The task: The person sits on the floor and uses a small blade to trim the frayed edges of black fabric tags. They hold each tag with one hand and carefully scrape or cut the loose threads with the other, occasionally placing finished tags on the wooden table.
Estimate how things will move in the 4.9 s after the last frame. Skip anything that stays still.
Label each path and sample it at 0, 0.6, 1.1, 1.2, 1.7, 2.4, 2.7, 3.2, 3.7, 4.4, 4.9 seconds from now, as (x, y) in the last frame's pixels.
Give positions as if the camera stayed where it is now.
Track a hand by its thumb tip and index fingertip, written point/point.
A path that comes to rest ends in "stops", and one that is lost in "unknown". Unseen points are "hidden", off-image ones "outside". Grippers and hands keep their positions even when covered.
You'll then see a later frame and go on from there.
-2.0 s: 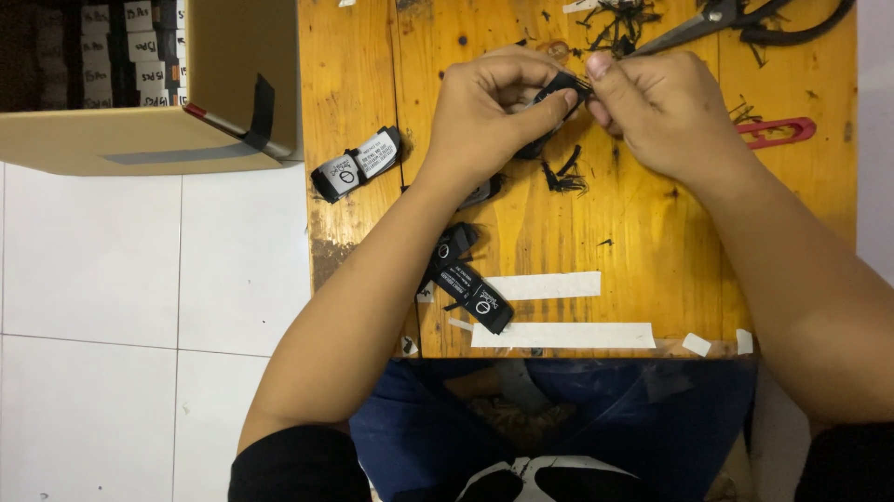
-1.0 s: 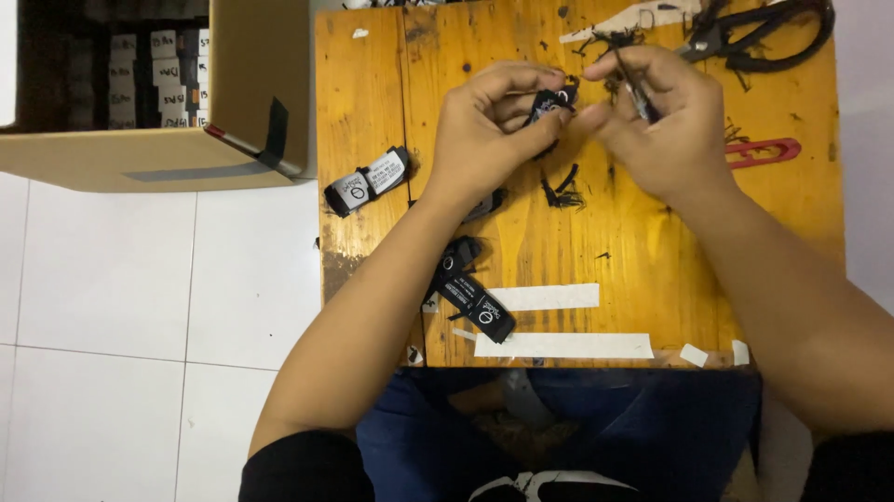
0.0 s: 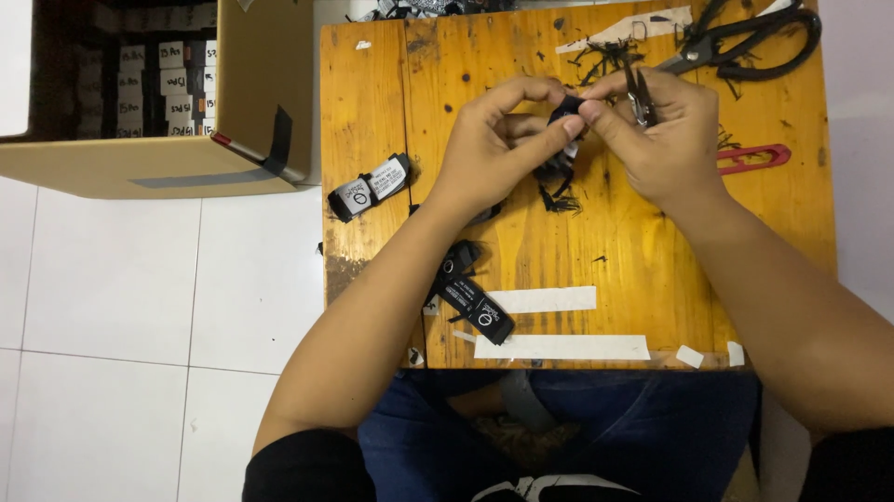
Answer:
bundle of black fabric tags: (562, 134) (541, 133) (543, 139) (544, 140) (544, 140) (548, 144) (544, 137) (545, 138) (552, 148) stops
small black thread snips: (638, 98) (585, 105) (586, 110) (586, 111) (586, 108) (587, 114) (589, 111) (590, 111) (588, 121) stops
left hand: (574, 127)/(565, 109) (553, 115)/(551, 99) (556, 117)/(552, 107) (555, 117)/(554, 108) (556, 118)/(556, 108) (563, 122)/(562, 117) (556, 114)/(553, 107) (558, 117)/(553, 111) (569, 129)/(566, 126) stops
right hand: (583, 103)/(588, 96) (598, 88)/(595, 146) (594, 89)/(603, 153) (593, 89)/(601, 153) (594, 86)/(604, 152) (592, 88)/(602, 155) (596, 87)/(601, 153) (597, 84)/(601, 152) (590, 94)/(598, 156) stops

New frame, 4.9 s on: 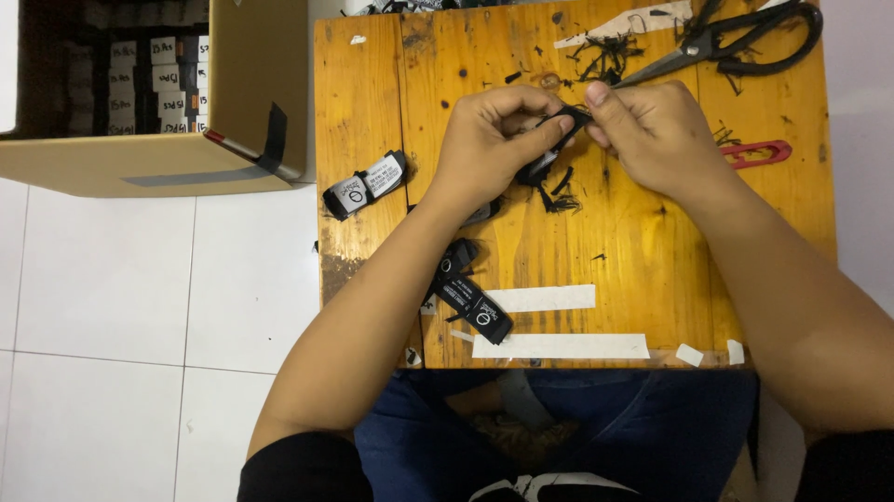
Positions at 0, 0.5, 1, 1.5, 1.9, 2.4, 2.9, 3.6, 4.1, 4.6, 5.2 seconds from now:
bundle of black fabric tags: (552, 148) (551, 147) (553, 147) (545, 132) (544, 147) (545, 151) (547, 158) (539, 143) (537, 131) (524, 123) (524, 119)
small black thread snips: (588, 119) (589, 112) (588, 117) (627, 101) (633, 119) (632, 109) (631, 94) (602, 96) (638, 42) (613, 61) (648, 19)
left hand: (570, 126)/(568, 122) (569, 123)/(569, 120) (569, 125)/(570, 121) (561, 120)/(557, 99) (559, 117)/(554, 97) (568, 124)/(563, 107) (576, 127)/(574, 110) (566, 120)/(558, 77) (549, 99)/(561, 107) (549, 101)/(554, 98) (543, 95)/(550, 102)
right hand: (588, 91)/(601, 156) (596, 82)/(603, 150) (591, 87)/(612, 156) (569, 118)/(583, 95) (570, 122)/(577, 107) (577, 127)/(576, 106) (579, 120)/(583, 109) (558, 104)/(548, 104) (591, 39)/(580, 37) (556, 84)/(560, 71) (617, 31)/(591, 39)

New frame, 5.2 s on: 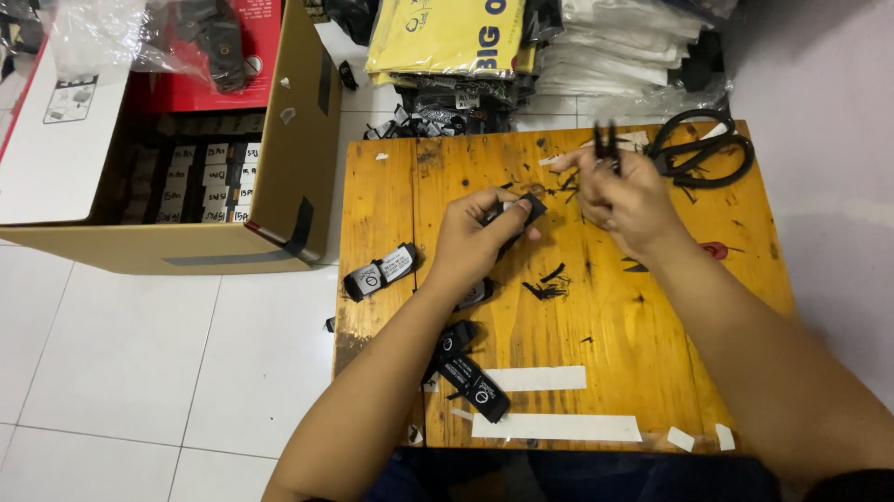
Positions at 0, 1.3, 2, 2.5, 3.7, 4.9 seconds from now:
bundle of black fabric tags: (514, 222) (510, 216) (505, 211) (507, 211) (513, 215) (529, 211)
small black thread snips: (606, 152) (546, 199) (544, 199) (547, 201) (546, 201) (586, 170)
left hand: (528, 204)/(534, 209) (520, 195)/(524, 198) (522, 189)/(526, 184) stops
right hand: (583, 160)/(565, 163) (550, 181)/(557, 226) (548, 183)/(564, 230) (550, 184)/(568, 229) (548, 181)/(568, 227) (545, 180)/(548, 171)

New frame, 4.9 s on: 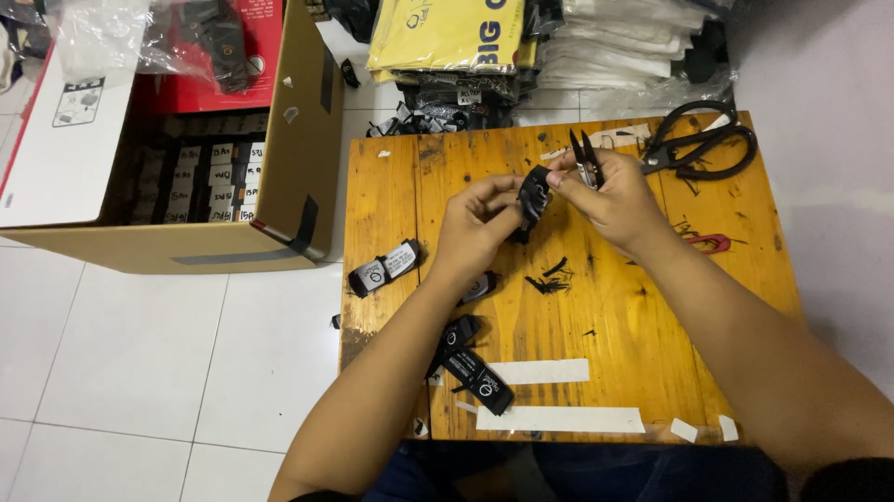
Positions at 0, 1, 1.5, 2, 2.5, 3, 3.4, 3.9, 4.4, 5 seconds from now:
bundle of black fabric tags: (531, 204) (561, 168) (565, 162) (546, 165) (530, 177) (533, 197) (535, 199) (537, 197) (526, 207) (524, 209)
small black thread snips: (587, 162) (611, 146) (615, 143) (604, 157) (580, 177) (597, 170) (617, 152) (590, 181) (591, 188) (587, 180)
left hand: (526, 207)/(531, 181) (530, 217)/(536, 184) (530, 200)/(535, 195) (526, 187)/(523, 181) (494, 174)/(501, 175) (505, 183)/(510, 177) (506, 184)/(511, 178) (540, 214)/(517, 169) (535, 199)/(532, 206) (536, 202)/(520, 175)
right hand: (546, 172)/(549, 164) (560, 164)/(583, 168) (568, 155)/(592, 170) (553, 170)/(581, 181) (537, 206)/(550, 200) (547, 188)/(551, 178) (584, 149)/(578, 174) (537, 197)/(543, 180) (535, 190)/(547, 175) (538, 187)/(541, 182)

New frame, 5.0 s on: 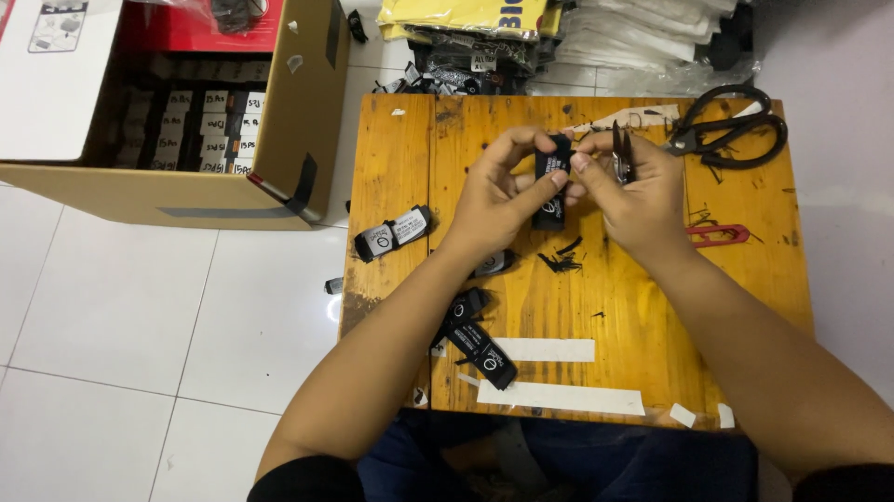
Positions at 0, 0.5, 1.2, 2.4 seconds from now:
bundle of black fabric tags: (550, 181) (542, 180) (528, 167) (532, 168)
small black thread snips: (622, 155) (620, 168) (594, 167) (572, 169)
left hand: (563, 175)/(549, 145) (564, 175)/(562, 162) (547, 166)/(548, 157) (550, 169)/(552, 157)
right hand: (567, 158)/(572, 154) (558, 165)/(564, 156) (602, 146)/(578, 189) (577, 158)/(589, 201)

